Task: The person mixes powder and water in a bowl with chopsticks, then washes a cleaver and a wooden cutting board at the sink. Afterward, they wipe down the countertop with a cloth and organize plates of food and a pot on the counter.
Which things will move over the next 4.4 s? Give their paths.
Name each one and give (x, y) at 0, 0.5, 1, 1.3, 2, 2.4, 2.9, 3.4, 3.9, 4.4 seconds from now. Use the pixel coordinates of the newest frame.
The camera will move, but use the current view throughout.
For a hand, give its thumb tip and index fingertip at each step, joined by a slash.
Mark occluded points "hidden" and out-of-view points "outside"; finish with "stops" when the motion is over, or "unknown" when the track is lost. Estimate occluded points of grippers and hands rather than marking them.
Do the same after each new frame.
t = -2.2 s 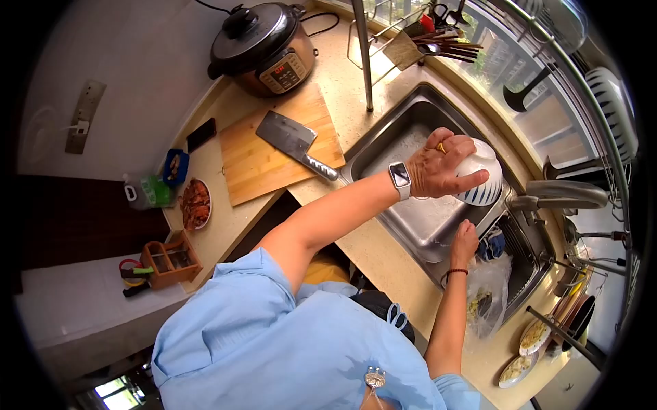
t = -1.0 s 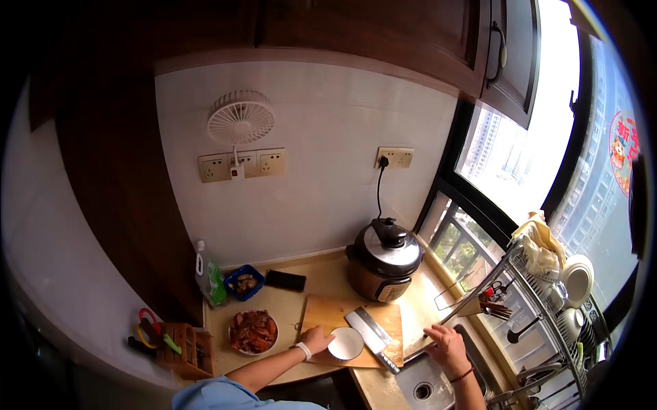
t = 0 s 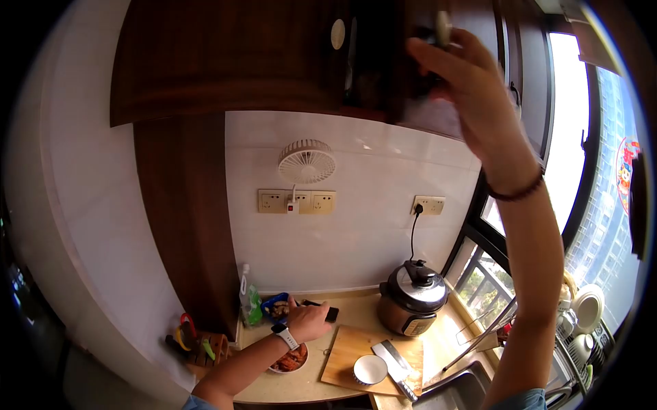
dark wooden cabinet door: (441, 64) (578, 107) (571, 109) (571, 109) (571, 109) (571, 109) hidden hidden hidden hidden
white and green powder bag: hidden (351, 61) (351, 61) (351, 61) (385, 63) (456, 103) (440, 320) (421, 371) (401, 377) (398, 377)
left hand: (325, 324)/(324, 311) (356, 319)/(356, 298) (319, 139)/(318, 103) (303, 138)/(303, 106) (310, 138)/(305, 105) (325, 146)/(315, 106) (429, 349)/(427, 322) (415, 378)/(413, 374) (389, 374)/(396, 377) (381, 372)/(397, 380)

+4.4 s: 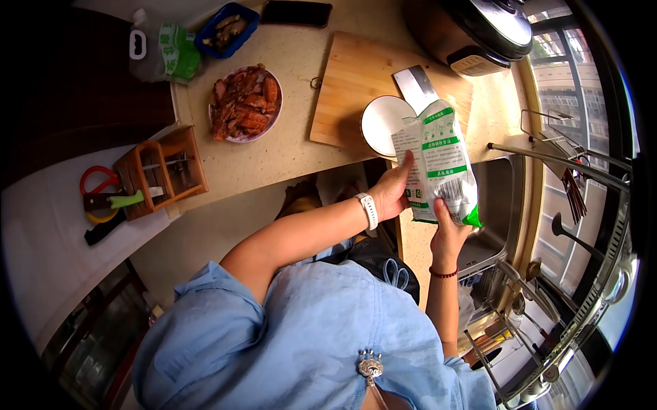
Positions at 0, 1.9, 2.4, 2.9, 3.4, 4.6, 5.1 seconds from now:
left hand: (410, 151)/(432, 164) (409, 145)/(425, 148) (399, 138)/(425, 145) (405, 142)/(427, 150) (395, 146)/(422, 155) (406, 152)/(427, 163) (403, 149)/(425, 160)

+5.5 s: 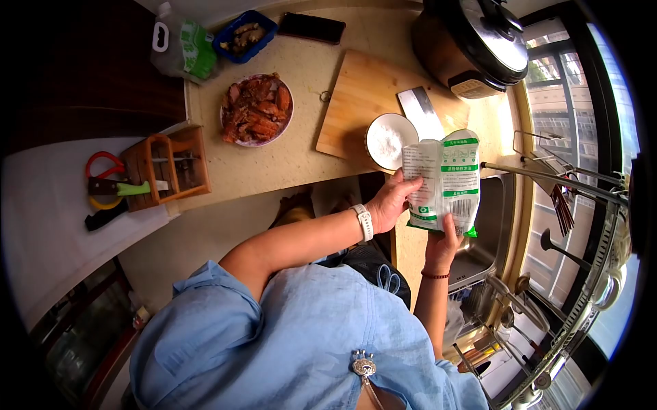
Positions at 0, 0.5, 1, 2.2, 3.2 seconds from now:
white and green powder bag: (442, 184) (485, 206) (506, 220) hidden hidden
left hand: (422, 177)/(426, 167) (461, 238)/(474, 205) (489, 258)/(509, 222) unknown
right hand: (448, 215)/(457, 200) (467, 213)/(450, 180) (485, 218)/(473, 181) unknown

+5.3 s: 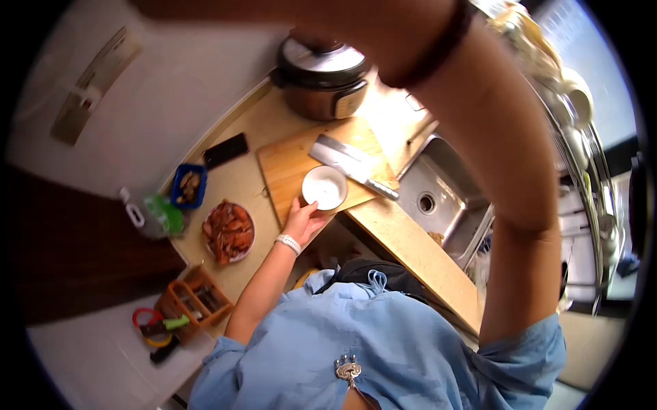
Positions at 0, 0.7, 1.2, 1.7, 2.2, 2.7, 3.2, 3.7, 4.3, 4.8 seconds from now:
small white bowl with striped outside: hidden (327, 194) (341, 200) (417, 187) (487, 213) (502, 198) (506, 196) (506, 196) (504, 195) (504, 211)
pair of reddish-brown chopsticks: hidden hidden (505, 106) (498, 276) (532, 276) (518, 231) (523, 224) (524, 225) (525, 227) (495, 266)

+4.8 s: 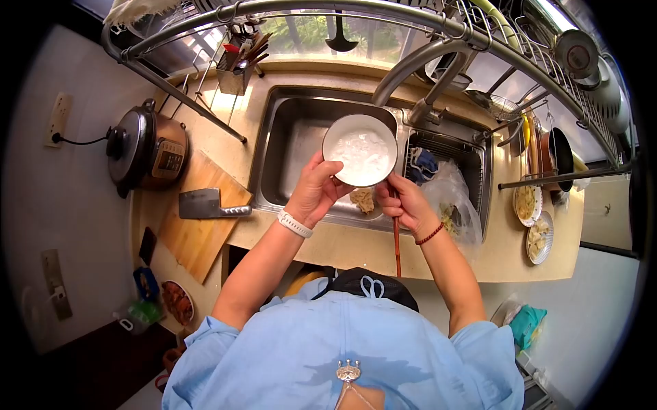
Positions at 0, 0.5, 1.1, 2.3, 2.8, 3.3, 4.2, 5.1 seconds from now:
small white bowl with striped outside: (359, 151) (330, 165) (335, 175) (351, 188) (355, 187) (356, 185) (363, 185) (364, 184)
pair of reddish-brown chopsticks: (396, 228) (403, 244) (451, 253) (398, 205) (404, 217) (414, 223) (413, 218) (419, 221)
left hand: (340, 163)/(343, 144) (311, 180)/(314, 159) (317, 190)/(320, 167) (333, 201)/(337, 177) (336, 199)/(341, 177) (336, 197)/(341, 176) (344, 193)/(347, 169) (345, 192)/(348, 169)
right hand: (389, 174)/(377, 180) (397, 240)/(412, 205) (446, 207)/(450, 197) (386, 201)/(383, 197) (392, 211)/(388, 207) (397, 220)/(396, 212) (404, 207)/(397, 210) (405, 214)/(402, 213)

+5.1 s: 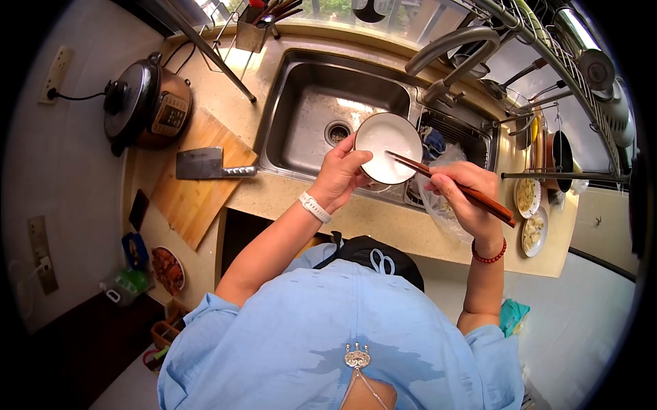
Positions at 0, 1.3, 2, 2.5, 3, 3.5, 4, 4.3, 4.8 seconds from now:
pair of reddish-brown chopsticks: (452, 187) (441, 170) (447, 177) (433, 167) (449, 165) (424, 173) (435, 175) (426, 174) (440, 175)
left hand: (370, 154)/(372, 133) (367, 149)/(370, 132) (364, 150)/(368, 135) (368, 151)/(371, 135) (364, 150)/(368, 136) (363, 152)/(365, 135) (358, 154)/(359, 133) (357, 154)/(361, 137) (362, 160)/(365, 144)
right hand: (438, 178)/(435, 177) (429, 161)/(424, 160) (429, 170)/(426, 170) (419, 164)/(417, 163) (429, 158)/(426, 159) (414, 169)/(411, 168) (416, 166)/(414, 168) (413, 168)/(411, 170) (419, 170)/(421, 178)

